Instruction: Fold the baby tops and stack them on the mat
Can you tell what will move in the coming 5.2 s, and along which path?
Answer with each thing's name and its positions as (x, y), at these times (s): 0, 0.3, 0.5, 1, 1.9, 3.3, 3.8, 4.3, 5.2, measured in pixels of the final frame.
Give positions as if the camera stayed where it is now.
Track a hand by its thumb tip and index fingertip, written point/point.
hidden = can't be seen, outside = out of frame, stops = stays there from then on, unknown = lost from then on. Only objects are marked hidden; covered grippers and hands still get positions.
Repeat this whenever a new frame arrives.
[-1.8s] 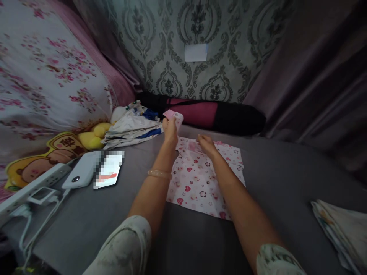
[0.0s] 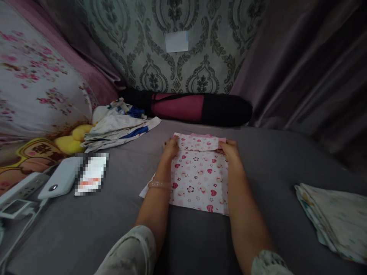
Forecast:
right hand: (219, 143)/(217, 141) (223, 145)/(221, 144) (215, 139)/(214, 136) (195, 147)/(194, 140) (202, 144)/(204, 139) (215, 141)/(218, 137) (213, 145)/(214, 138) (204, 141)/(207, 135) (184, 140)/(188, 134)

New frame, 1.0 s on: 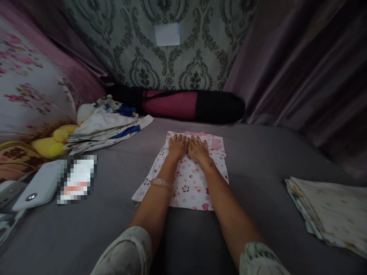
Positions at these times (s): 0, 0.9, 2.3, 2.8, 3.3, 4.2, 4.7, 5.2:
left hand: (187, 142)/(185, 136) (184, 141)/(181, 136) (172, 134)/(171, 130) unknown
right hand: (189, 145)/(188, 138) (197, 142)/(198, 137) (210, 139)/(212, 135) (208, 142)/(208, 136) (198, 138)/(201, 133) (178, 138)/(182, 132) (169, 142)/(172, 134) (164, 142)/(168, 135)

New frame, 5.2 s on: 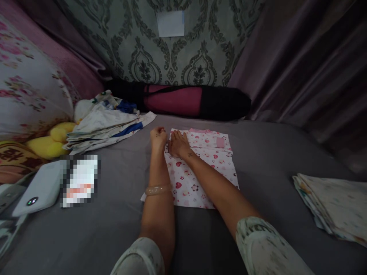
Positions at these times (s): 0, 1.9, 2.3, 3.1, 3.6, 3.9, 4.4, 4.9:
pink patterned baby top: (196, 168) (196, 168) (196, 168) (196, 168) (200, 174) (198, 171) (199, 173) (198, 156)
left hand: (162, 131)/(165, 128) (183, 138)/(184, 132) (187, 140)/(183, 134) (186, 180)/(185, 166) (161, 209)/(165, 195) unknown
right hand: (168, 141)/(172, 133) (205, 136)/(207, 130) (211, 139)/(212, 132) (213, 187)/(211, 170) (241, 216)/(230, 204) (246, 215)/(232, 208) (244, 210)/(232, 205) (240, 163)/(236, 162)

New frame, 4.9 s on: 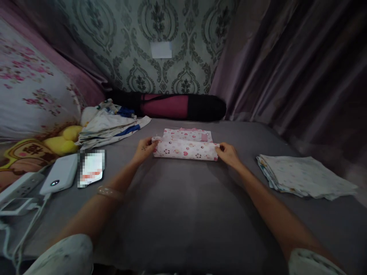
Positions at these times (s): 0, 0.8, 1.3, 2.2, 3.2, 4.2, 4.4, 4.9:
pink patterned baby top: (186, 145) (186, 138) stops
left hand: (159, 141)/(159, 143) (164, 127)/(162, 129) (164, 128)/(162, 133) (183, 135)/(183, 131) (179, 136)/(176, 131) (168, 140)/(166, 136) (168, 139)/(166, 134) (171, 142)/(171, 137)
right hand: (217, 148)/(215, 148) (210, 129)/(211, 131) (209, 132)/(211, 135) (186, 136)/(185, 130) (192, 137)/(192, 132) (201, 137)/(204, 133) (201, 136)/(204, 133) (198, 136)/(201, 132)

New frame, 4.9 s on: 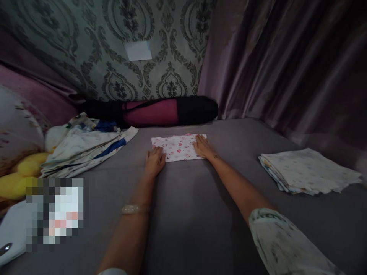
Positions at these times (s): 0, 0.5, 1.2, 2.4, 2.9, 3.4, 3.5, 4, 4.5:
left hand: (164, 154)/(164, 149) (164, 154)/(164, 148) (163, 154)/(163, 148) (151, 151)/(152, 145) (144, 153)/(145, 145) (142, 153)/(142, 146) (142, 153)/(142, 146) (143, 153)/(143, 146) (147, 150)/(148, 142)
right hand: (194, 142)/(195, 137) (187, 142)/(189, 135) (180, 144)/(182, 138) (156, 145)/(157, 139) (155, 145)/(157, 140) (149, 146)/(150, 141) (149, 146)/(150, 141) (151, 151)/(152, 144) (158, 148)/(158, 140)

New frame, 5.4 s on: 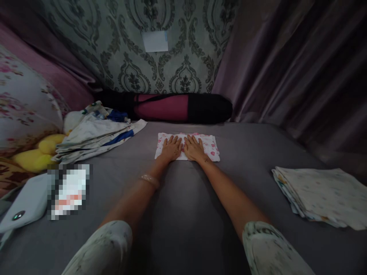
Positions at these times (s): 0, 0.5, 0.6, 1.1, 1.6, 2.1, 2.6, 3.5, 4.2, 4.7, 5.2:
pink patterned baby top: (187, 147) (187, 147) (187, 147) (187, 147) (187, 147) (188, 147) (188, 147) (189, 154) (185, 163) stops
left hand: (181, 145)/(182, 139) (177, 143)/(175, 138) (177, 143)/(175, 138) (173, 140)/(171, 135) (174, 140)/(172, 136) (168, 139)/(171, 137) unknown
right hand: (185, 145)/(184, 138) (194, 144)/(195, 137) (194, 144)/(194, 137) (199, 141)/(201, 134) (203, 141)/(205, 137) (206, 139)/(205, 137) (207, 139)/(207, 136) (221, 156)/(212, 153) (225, 178)/(209, 173) (187, 158)/(184, 149) (191, 154)/(192, 148)

